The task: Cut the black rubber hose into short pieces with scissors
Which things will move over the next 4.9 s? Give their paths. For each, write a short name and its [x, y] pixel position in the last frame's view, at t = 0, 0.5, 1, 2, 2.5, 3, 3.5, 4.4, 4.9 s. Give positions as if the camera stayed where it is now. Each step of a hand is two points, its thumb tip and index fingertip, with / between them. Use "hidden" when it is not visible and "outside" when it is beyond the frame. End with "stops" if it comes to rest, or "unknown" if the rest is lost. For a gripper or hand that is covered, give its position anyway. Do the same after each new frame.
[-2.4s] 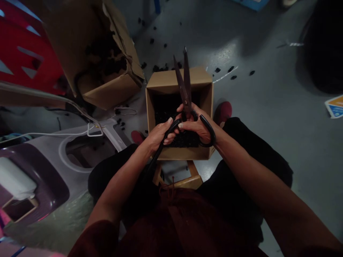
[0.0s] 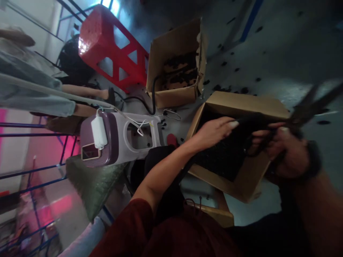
large black-handled scissors: [292, 127] [239, 148] [236, 148] [235, 149] [232, 151] [243, 146] [251, 141] [267, 128] [285, 126]
black rubber hose: [214, 140] [203, 140] [201, 143] [199, 146] [197, 147] [207, 150] [208, 161] [206, 166] [204, 152]
left hand: [235, 124]/[239, 127] [225, 123]/[224, 122] [228, 131]/[227, 129] [226, 135]/[227, 136] [219, 137]/[220, 139] [224, 145]/[226, 143] [238, 154]/[235, 138] [243, 154]/[239, 147] [238, 129]/[241, 125]
right hand: [275, 127]/[268, 129] [226, 153]/[228, 148] [223, 155]/[225, 145] [230, 155]/[228, 151] [229, 157]/[227, 156] [233, 148]/[234, 149] [238, 143]/[240, 141] [245, 137]/[254, 131] [265, 126]/[268, 126]

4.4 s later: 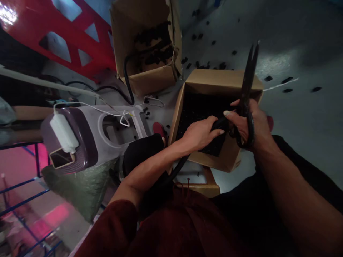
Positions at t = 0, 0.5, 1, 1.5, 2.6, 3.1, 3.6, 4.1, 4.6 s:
large black-handled scissors: [244, 101] [262, 96] [226, 119] [223, 120] [218, 126] [214, 131] [238, 113] [264, 101] [260, 101]
black rubber hose: [190, 150] [187, 137] [185, 113] [188, 119] [182, 129] [179, 130] [190, 128] [203, 133] [202, 132]
left hand: [224, 131]/[220, 125] [217, 106]/[220, 101] [203, 91]/[204, 89] [211, 98]/[213, 95] [203, 113]/[204, 116] [196, 117]/[195, 117] [218, 117]/[219, 107] [228, 117]/[229, 119] [224, 125]/[227, 125]
right hand: [225, 114]/[233, 107] [243, 99]/[245, 99] [214, 125]/[215, 120] [211, 128]/[213, 120] [213, 134]/[211, 131] [210, 135]/[209, 136] [223, 119]/[225, 115] [238, 113]/[244, 103] [238, 110]/[245, 101]

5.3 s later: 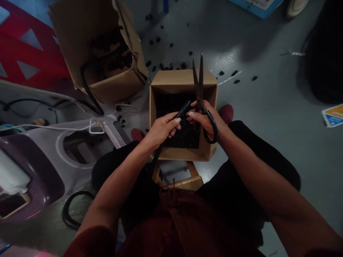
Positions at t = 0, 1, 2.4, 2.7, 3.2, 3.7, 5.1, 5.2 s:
large black-handled scissors: [200, 104] [204, 98] [183, 127] [183, 130] [182, 133] hidden [189, 122] [189, 121]
black rubber hose: [167, 133] [158, 132] [153, 134] [153, 137] [155, 140] [156, 147] [163, 151] [164, 150]
right hand: [189, 114]/[191, 106] [190, 108]/[193, 102] [174, 134]/[173, 125] [175, 135]/[174, 131] [178, 139]/[179, 139] unknown

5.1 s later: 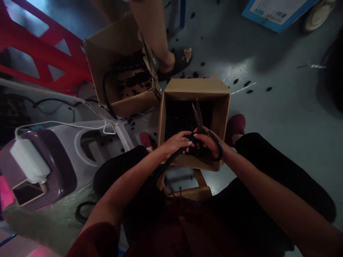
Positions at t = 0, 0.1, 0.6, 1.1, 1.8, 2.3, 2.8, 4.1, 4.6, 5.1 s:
large black-handled scissors: [202, 128] [202, 127] [207, 123] [210, 119] [205, 127] [197, 135] [196, 136] [196, 138] [195, 139] [195, 141]
black rubber hose: [174, 156] [175, 155] [177, 159] [179, 156] [167, 142] [166, 136] [167, 139] [168, 141] [167, 142] [166, 145]
left hand: [194, 143]/[192, 134] [194, 142]/[194, 138] [193, 145]/[192, 148] [194, 138]/[196, 143] [181, 125]/[184, 127] [179, 123]/[182, 121] [182, 126]/[185, 127] [183, 128]/[186, 129] [182, 129]/[186, 129] [182, 131]/[184, 131]
right hand: [193, 135]/[194, 133] [194, 134]/[195, 131] [197, 131]/[200, 125] [199, 128]/[201, 123] [196, 132]/[198, 129] [190, 142]/[190, 137] [189, 145]/[190, 138] [193, 143]/[193, 143] [193, 144]/[193, 144] [193, 145]/[193, 146]

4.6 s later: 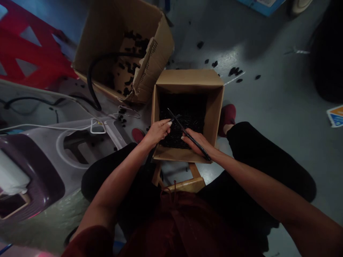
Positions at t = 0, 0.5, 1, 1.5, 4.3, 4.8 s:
large black-handled scissors: [186, 133] [186, 135] [187, 140] [207, 162] outside [189, 214]
black rubber hose: [157, 138] [156, 141] [157, 148] [161, 174] [144, 250] [166, 225]
left hand: [172, 123]/[176, 123] [172, 126]/[175, 125] [174, 132]/[173, 135] [180, 159]/[182, 158] [140, 240]/[143, 228] [169, 244]/[172, 216]
right hand: [183, 138]/[184, 138] [184, 139]/[184, 140] [185, 144]/[187, 146] [200, 167]/[202, 166] outside [175, 219]/[179, 207]

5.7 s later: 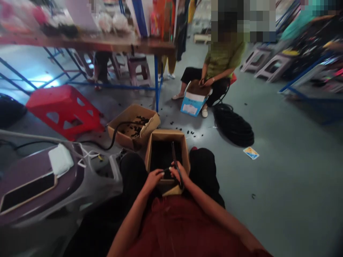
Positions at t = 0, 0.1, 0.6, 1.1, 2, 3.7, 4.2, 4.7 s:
large black-handled scissors: [176, 166] [178, 165] [175, 179] [174, 181] [175, 181] [175, 178] [178, 171] [177, 169]
black rubber hose: [164, 172] [160, 171] [152, 177] [153, 178] [154, 179] [155, 179] [160, 182] [161, 183]
left hand: [164, 174]/[165, 172] [162, 172]/[163, 170] [159, 169]/[159, 167] [161, 170]/[162, 167] [163, 171]/[164, 168] [164, 171]/[164, 172] [167, 177]/[169, 173] [168, 184]/[168, 178]
right hand: [170, 168]/[173, 165] [172, 170]/[174, 167] [171, 186]/[173, 180] [170, 184]/[172, 178] [170, 183]/[171, 179] [173, 181]/[174, 181] [171, 175]/[173, 171] [172, 176]/[173, 171]

